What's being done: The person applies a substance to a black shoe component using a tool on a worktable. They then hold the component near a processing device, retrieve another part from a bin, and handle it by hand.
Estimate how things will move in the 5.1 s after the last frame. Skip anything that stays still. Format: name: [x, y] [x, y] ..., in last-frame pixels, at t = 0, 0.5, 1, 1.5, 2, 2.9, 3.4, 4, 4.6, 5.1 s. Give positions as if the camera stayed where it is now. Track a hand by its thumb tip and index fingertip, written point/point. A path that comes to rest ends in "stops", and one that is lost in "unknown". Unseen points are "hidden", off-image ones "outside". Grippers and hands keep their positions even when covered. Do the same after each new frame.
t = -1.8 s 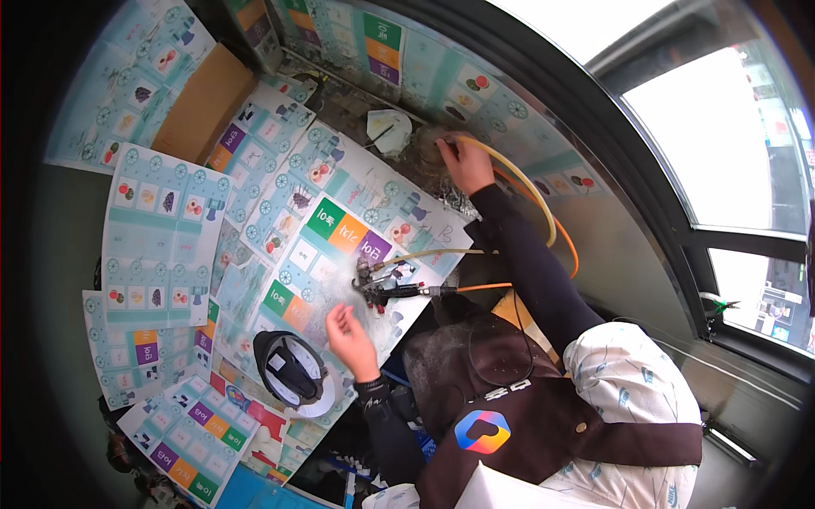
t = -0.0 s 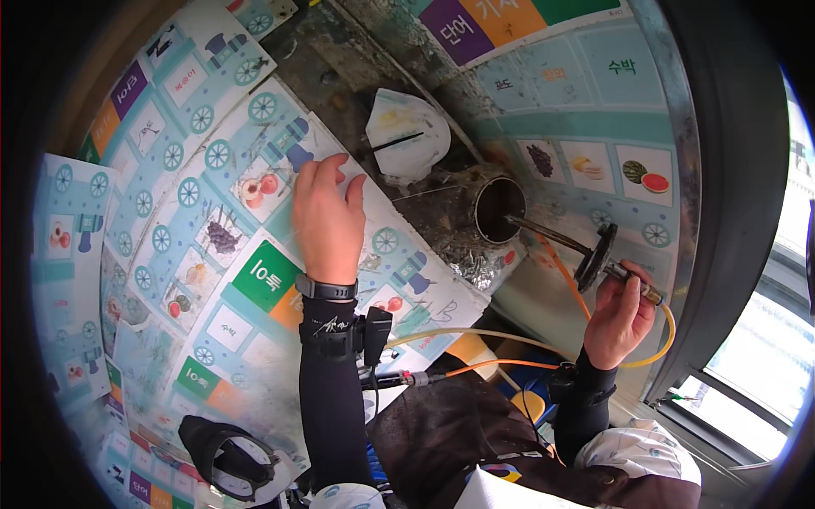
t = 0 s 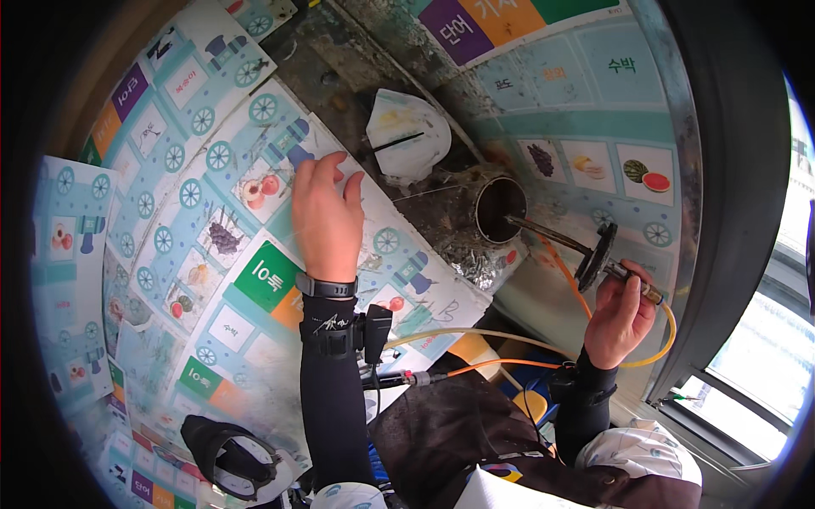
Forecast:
round metal pot lid with dip tube and yellow hose: [596, 257] [593, 254] [593, 252] [604, 253] [603, 254] [597, 252] [615, 259] [601, 253] [605, 256] [607, 258]
thin black screwdriver: [386, 145] [387, 146] [409, 266] [474, 239] [475, 236] [469, 236] [483, 237] [490, 233] [472, 226] [470, 224]
left hand: [356, 174]/[343, 155] [361, 161]/[352, 145] [390, 301]/[374, 282] [449, 268]/[446, 239] [450, 264]/[445, 234] [447, 267]/[439, 243] [468, 271]/[464, 247] [467, 269]/[464, 244] [437, 250]/[435, 224] [426, 238]/[430, 212]

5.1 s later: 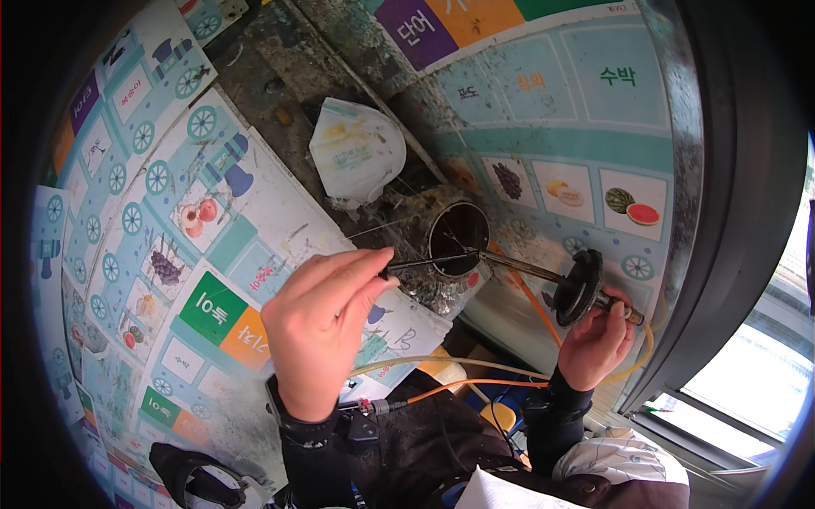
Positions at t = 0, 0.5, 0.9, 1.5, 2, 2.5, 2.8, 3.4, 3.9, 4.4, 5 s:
round metal pot lid with dip tube and yellow hose: [578, 286] [578, 289] [578, 288] [574, 285] [573, 285] [563, 280] [565, 280] [571, 287] [563, 289] [554, 288] [551, 290]
thin black screwdriver: [422, 263] [422, 259] [419, 255] [430, 253] [446, 249] [464, 252] [455, 246] [447, 247] [440, 245] [423, 241] [412, 245]
left hand: [373, 275]/[375, 247] [372, 266]/[377, 238] [365, 263]/[373, 235] [383, 259]/[389, 232] [411, 258]/[425, 224] [423, 254]/[451, 227] [419, 254]/[437, 227] [410, 257]/[422, 226] [408, 250]/[413, 225] [391, 240]/[394, 218] [368, 286]/[370, 267]
right hand: [621, 302]/[607, 289] [624, 302]/[610, 287] [622, 301]/[609, 285] [622, 298]/[606, 285] [614, 302]/[600, 297] [604, 297]/[592, 290] [609, 297]/[596, 290] [608, 303]/[600, 298] [601, 308]/[594, 304] [587, 308]/[583, 299] [579, 314]/[581, 301]

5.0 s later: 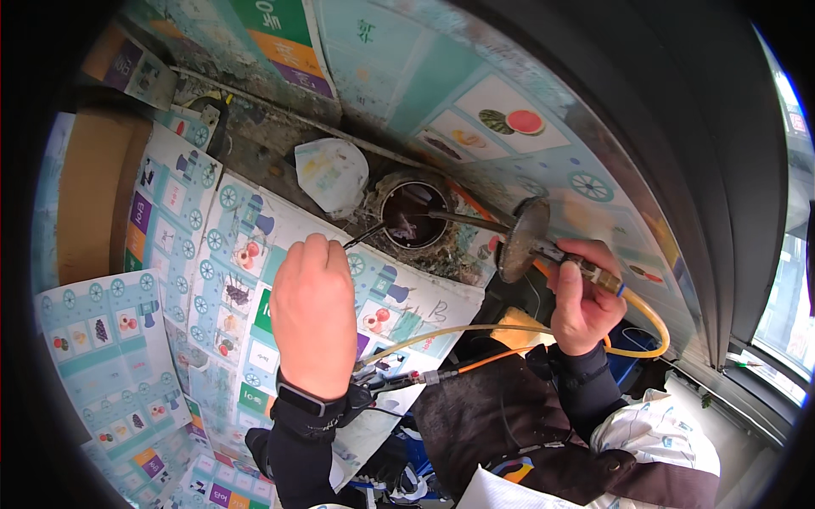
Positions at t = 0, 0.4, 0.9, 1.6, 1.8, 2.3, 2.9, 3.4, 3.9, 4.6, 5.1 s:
round metal pot lid with dip tube and yellow hose: [523, 239] [518, 243] [479, 243] [452, 245] [445, 247] [409, 249] [508, 203] [528, 213] [507, 232] [413, 216] [407, 217]
thin black screwdriver: [364, 234] [401, 244] [447, 255] [384, 260] [363, 274] [326, 294] [331, 290] [350, 273] [347, 289] [318, 344] [311, 212]
left hand: [334, 273]/[333, 259] [346, 299]/[343, 274] [350, 300]/[352, 293] [345, 291]/[327, 275] [343, 299]/[326, 283] [334, 306]/[313, 294] [336, 305]/[320, 290] [351, 296]/[336, 280] [349, 311]/[331, 291] [321, 361]/[306, 348] [313, 234]/[302, 228]
right hand: [565, 259]/[567, 243] [543, 267]/[553, 246] [493, 269]/[506, 243] [466, 279]/[478, 251] [468, 271]/[479, 248] [440, 268]/[436, 249] [552, 213]/[545, 196] [572, 219]/[562, 205] [544, 248]/[545, 228] [434, 223]/[436, 205] [428, 229]/[430, 211]

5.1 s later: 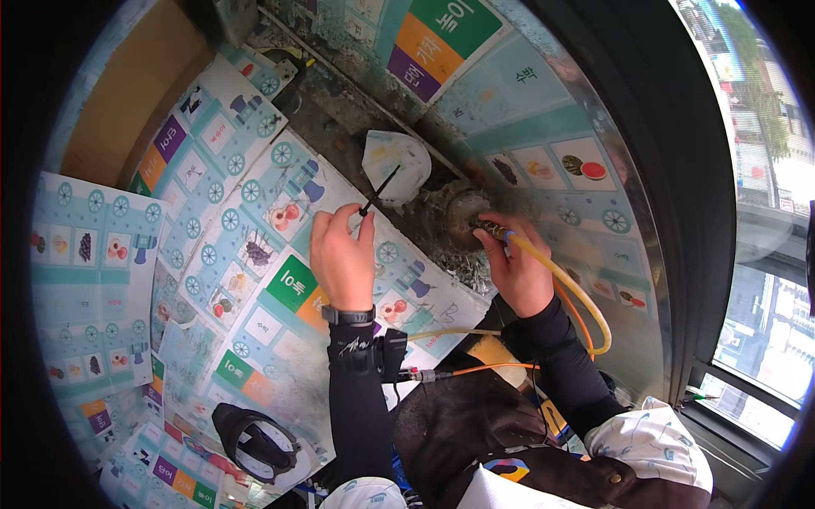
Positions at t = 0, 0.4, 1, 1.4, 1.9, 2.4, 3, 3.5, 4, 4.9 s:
thin black screwdriver: [379, 191] [377, 153] [378, 156] stops
left hand: [365, 213]/[355, 205] [360, 169]/[351, 157] [361, 168]/[352, 157] [362, 168]/[353, 156] [359, 175]/[351, 158] [347, 304]/[352, 285] [322, 368]/[327, 349] [329, 368]/[334, 350] [328, 365]/[333, 347] [330, 397]/[334, 381]
right hand: [482, 232]/[489, 217] [476, 231]/[483, 217] [478, 228]/[487, 214] [471, 230]/[479, 218] [482, 234]/[482, 215] [489, 200]/[494, 234] [485, 215]/[502, 238] [506, 210]/[519, 238] [513, 196]/[506, 236] [488, 232]/[508, 219]

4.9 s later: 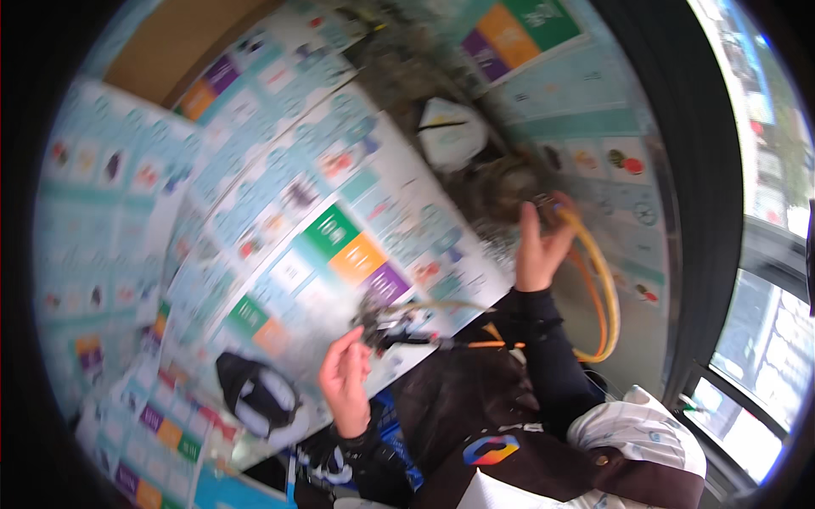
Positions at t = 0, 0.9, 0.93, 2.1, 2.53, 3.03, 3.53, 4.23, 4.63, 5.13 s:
black and white shoe upper: [260, 397] [258, 346] [257, 343] [325, 296] [325, 288] [310, 349] [236, 486] [205, 488] stops
metal spray gun: [388, 327] [376, 307] [374, 304] [378, 355] [379, 359] [408, 278] [387, 329] hidden hidden hidden
left hand: [354, 347]/[360, 333] [272, 404]/[277, 400] [268, 405]/[273, 401] [310, 382]/[299, 377] [311, 386]/[299, 380] [315, 491]/[299, 483] outside outside outside outside
right hand: [531, 207]/[549, 199] [396, 305]/[380, 286] [396, 302]/[381, 284] [397, 360]/[387, 344] [393, 359]/[384, 346] [423, 276]/[411, 260] [391, 321]/[368, 303] outside outside outside

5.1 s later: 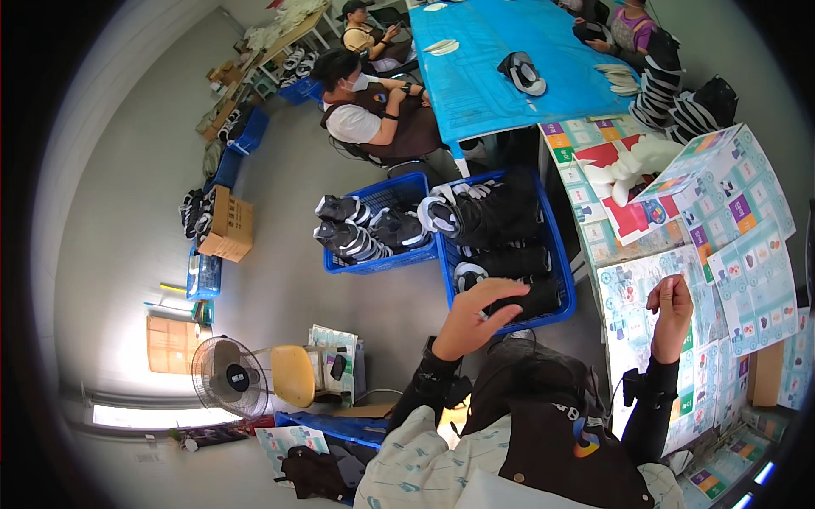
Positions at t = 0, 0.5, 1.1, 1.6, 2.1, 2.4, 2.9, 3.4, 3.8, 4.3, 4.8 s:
left hand: [521, 316]/[530, 288] [535, 297]/[549, 291] [559, 272]/[571, 266] [551, 269]/[562, 264] [543, 273]/[554, 267] [544, 273]/[554, 268] [549, 277]/[560, 271] [545, 274]/[557, 267] [554, 275]/[565, 269] [556, 279]/[565, 273] [366, 173]/[393, 180]
right hand: [667, 275]/[658, 290] [616, 296]/[612, 297] [626, 306]/[622, 303] [629, 309]/[631, 299] [633, 296]/[632, 318] [621, 310]/[619, 313] [615, 319]/[615, 317] [625, 322]/[626, 313] [627, 314]/[627, 308] [624, 314]/[621, 310] [754, 294]/[741, 309]

